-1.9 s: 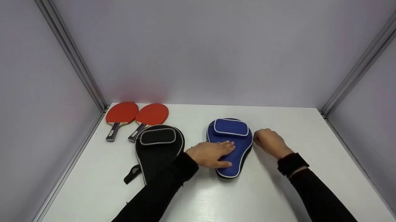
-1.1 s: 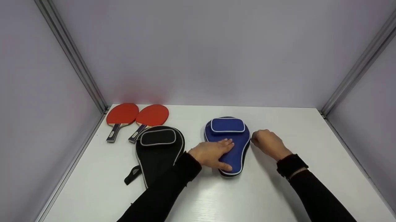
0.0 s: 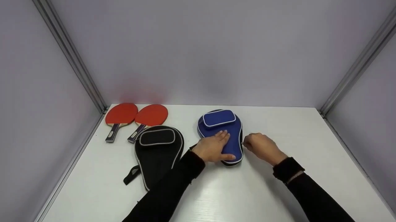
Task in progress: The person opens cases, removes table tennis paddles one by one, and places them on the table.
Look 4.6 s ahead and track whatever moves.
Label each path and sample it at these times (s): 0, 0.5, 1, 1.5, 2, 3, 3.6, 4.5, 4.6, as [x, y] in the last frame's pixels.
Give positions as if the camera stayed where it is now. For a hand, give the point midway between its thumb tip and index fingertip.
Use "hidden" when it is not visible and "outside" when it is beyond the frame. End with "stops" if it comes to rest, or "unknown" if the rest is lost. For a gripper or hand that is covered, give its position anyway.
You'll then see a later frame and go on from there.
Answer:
blue zippered paddle case: [222, 136] [219, 132] [217, 131] [215, 132] [214, 137] [216, 136] stops
right hand: [246, 145] [244, 148] [241, 153] [247, 150] [253, 144] [256, 141] [256, 148] [246, 155] [245, 155]

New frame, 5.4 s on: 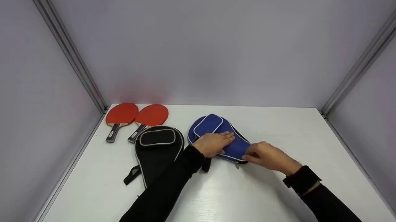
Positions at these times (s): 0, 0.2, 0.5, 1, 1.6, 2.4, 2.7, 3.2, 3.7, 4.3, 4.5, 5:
blue zippered paddle case: [217, 138] [219, 141] [221, 148] [220, 152] [219, 152] [219, 150] [220, 148] [220, 145] [217, 146] [211, 149] stops
left hand: [229, 144] [227, 147] [225, 153] [228, 166] [229, 172] [227, 166] [223, 162] [213, 157] [207, 151] [202, 153] [204, 156] [205, 157]
right hand: [245, 158] [247, 153] [249, 151] [250, 151] [248, 151] [242, 155] [244, 153] [249, 151] stops

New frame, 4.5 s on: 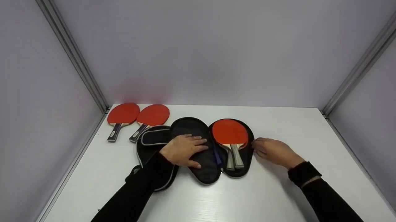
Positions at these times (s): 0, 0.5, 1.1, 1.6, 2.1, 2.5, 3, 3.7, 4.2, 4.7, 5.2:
red table tennis paddle with gray handle: [231, 138] [231, 138] [231, 138] [232, 138] [232, 136] [233, 131] [242, 123] [263, 115] [277, 112] [291, 112] [299, 116]
right hand: [253, 149] [251, 149] [242, 155] [237, 157] [238, 153] [240, 145] [251, 136] [271, 127] [287, 124] [298, 123] [306, 124]

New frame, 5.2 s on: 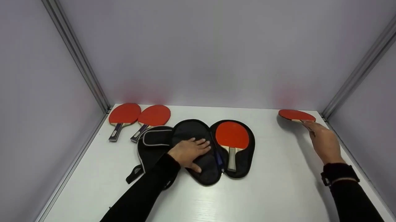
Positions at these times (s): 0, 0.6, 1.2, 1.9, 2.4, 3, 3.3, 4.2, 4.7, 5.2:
red table tennis paddle with gray handle: [299, 118] [304, 120] [305, 118] [308, 123] stops
right hand: [306, 127] [310, 128] [309, 127] [315, 136] [315, 139] [307, 136] [298, 131] [275, 130] [263, 136] [251, 144]

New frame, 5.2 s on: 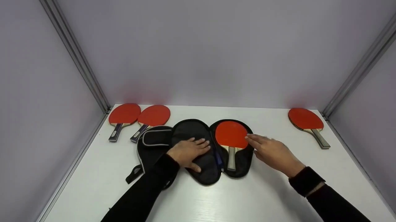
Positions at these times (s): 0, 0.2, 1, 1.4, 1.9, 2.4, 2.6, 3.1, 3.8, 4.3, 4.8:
red table tennis paddle with gray handle: [231, 140] [231, 140] [232, 140] [232, 140] [234, 139] [235, 135] [236, 133] [240, 129] [252, 121] [264, 118] [276, 116]
right hand: [250, 144] [245, 147] [231, 162] [228, 162] [231, 158] [237, 148] [238, 145] [247, 135] [264, 125] [275, 124] [281, 125]

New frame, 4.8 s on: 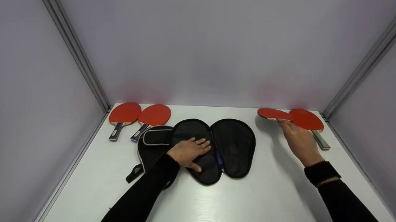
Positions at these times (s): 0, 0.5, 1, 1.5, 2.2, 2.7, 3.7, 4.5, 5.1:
right hand: [281, 126] [281, 128] [279, 130] [275, 136] [273, 141] [252, 152] [247, 159] stops

